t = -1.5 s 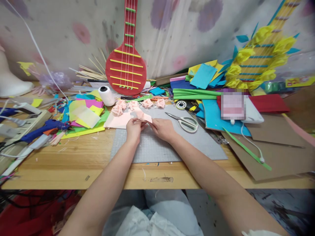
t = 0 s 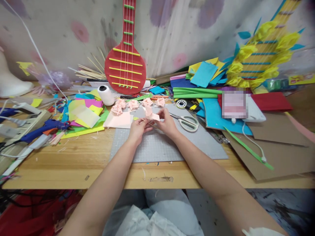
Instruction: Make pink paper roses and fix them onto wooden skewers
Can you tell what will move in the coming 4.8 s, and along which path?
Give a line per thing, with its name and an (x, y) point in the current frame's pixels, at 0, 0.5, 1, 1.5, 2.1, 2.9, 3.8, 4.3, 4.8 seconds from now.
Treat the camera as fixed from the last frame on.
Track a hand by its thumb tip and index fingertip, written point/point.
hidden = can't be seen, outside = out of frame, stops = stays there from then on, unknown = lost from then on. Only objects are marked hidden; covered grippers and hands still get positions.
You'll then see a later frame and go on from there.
partly shaped pink paper rose: (150, 116) (146, 116) (141, 116) (142, 114) (143, 115) stops
left hand: (148, 120)/(149, 120) (145, 118)/(144, 120) (139, 117)/(139, 120) (141, 116)/(141, 120) (142, 117)/(140, 118) (140, 115)/(139, 117) (142, 118)/(139, 117) (143, 118)/(141, 120) (141, 117)/(140, 120)
right hand: (154, 119)/(157, 115) (153, 120)/(155, 117) (148, 127)/(153, 124) (152, 123)/(151, 112) (147, 125)/(152, 117) (146, 124)/(153, 124) (152, 119)/(152, 126) (151, 121)/(154, 124) (152, 119)/(153, 124)

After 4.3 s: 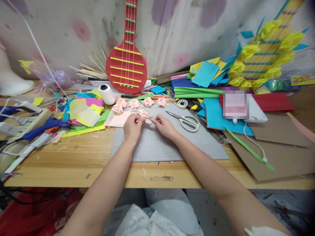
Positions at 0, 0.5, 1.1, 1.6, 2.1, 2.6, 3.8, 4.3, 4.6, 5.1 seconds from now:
right hand: (151, 120)/(155, 123) (153, 118)/(154, 124) (152, 120)/(154, 125) (151, 121)/(153, 127) (150, 123)/(151, 126) (149, 123)/(151, 126) (151, 119)/(152, 127) (151, 120)/(152, 128) (151, 120)/(152, 128) (149, 122)/(150, 129)

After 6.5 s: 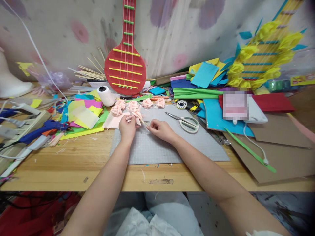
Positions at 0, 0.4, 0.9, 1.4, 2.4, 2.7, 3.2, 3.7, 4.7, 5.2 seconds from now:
partly shaped pink paper rose: (137, 116) (142, 118) (146, 120) (146, 118) (147, 119) (147, 117) stops
wooden skewer: (146, 125) (154, 119) (153, 121) (154, 119) (154, 117) (156, 117) (160, 116) (151, 122) (156, 118) (155, 117)
left hand: (136, 116)/(134, 117) (139, 117)/(138, 118) (143, 119)/(141, 120) (142, 120)/(140, 118) (147, 125)/(148, 116) (143, 121)/(144, 118) (141, 120)/(140, 118) (145, 121)/(143, 117) (148, 122)/(150, 118) (147, 122)/(150, 118)
right hand: (148, 128)/(152, 130) (149, 124)/(151, 124) (145, 129)/(149, 126) (148, 127)/(151, 123) (150, 123)/(151, 124) (152, 122)/(153, 123) (155, 120)/(155, 120) (153, 126)/(146, 123) (153, 122)/(149, 118) (152, 122)/(149, 117)

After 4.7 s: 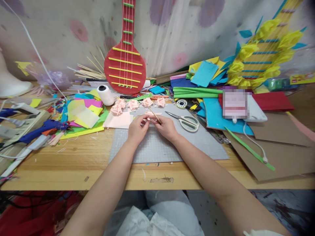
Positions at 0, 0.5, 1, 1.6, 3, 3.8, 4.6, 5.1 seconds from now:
left hand: (148, 121)/(150, 117) (147, 121)/(150, 117) (147, 121)/(150, 116) (148, 122)/(150, 116) (149, 123)/(152, 118) (148, 123)/(151, 117) (145, 123)/(148, 120) (144, 122)/(146, 123)
right hand: (153, 121)/(149, 117) (152, 121)/(149, 117) (154, 121)/(151, 118) (154, 122)/(149, 117) (154, 122)/(150, 118) (153, 122)/(149, 119) (153, 122)/(149, 120) (151, 123)/(149, 123)

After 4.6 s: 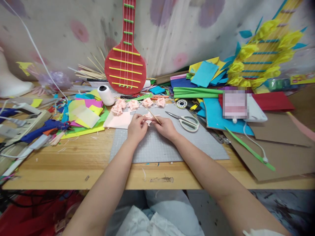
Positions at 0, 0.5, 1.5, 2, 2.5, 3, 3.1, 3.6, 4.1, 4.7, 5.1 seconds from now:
left hand: (145, 122)/(148, 120) (144, 122)/(146, 123) (148, 123)/(146, 123) (148, 121)/(147, 122) (147, 121)/(147, 121) (146, 121)/(145, 122) (146, 121)/(145, 122) (146, 121)/(144, 118) (144, 118)/(145, 119) (143, 116)/(147, 118) (142, 117)/(141, 118)
right hand: (153, 122)/(149, 120) (151, 123)/(149, 123) (153, 121)/(151, 122) (150, 125)/(151, 124) (150, 123)/(150, 121) (152, 127)/(151, 127) (152, 128)/(151, 128) (151, 120)/(152, 122) (152, 121)/(153, 121) (155, 118)/(153, 117) (154, 120)/(151, 119)

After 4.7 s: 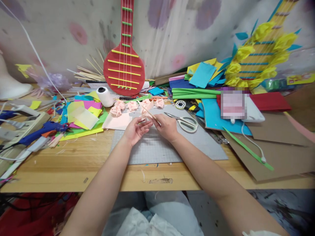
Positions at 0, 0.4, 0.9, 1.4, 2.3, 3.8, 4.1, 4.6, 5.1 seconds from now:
wooden skewer: (150, 115) (150, 117) (151, 115) (154, 118) (145, 123) (150, 126) (148, 124) (146, 123) (149, 121)
left hand: (141, 118)/(145, 119) (141, 118)/(140, 119) (141, 119)/(140, 119) (142, 119)/(141, 120) (141, 119)/(140, 120) (141, 118)/(139, 118) (140, 118)/(139, 119) (139, 114)/(137, 122) (144, 120)/(142, 118)
right hand: (153, 119)/(152, 119) (152, 121)/(150, 120) (154, 120)/(150, 119) (153, 121)/(150, 119) (147, 127)/(149, 129) (149, 125)/(149, 124) (148, 125)/(148, 124) (148, 126)/(150, 126) (151, 122)/(152, 126)

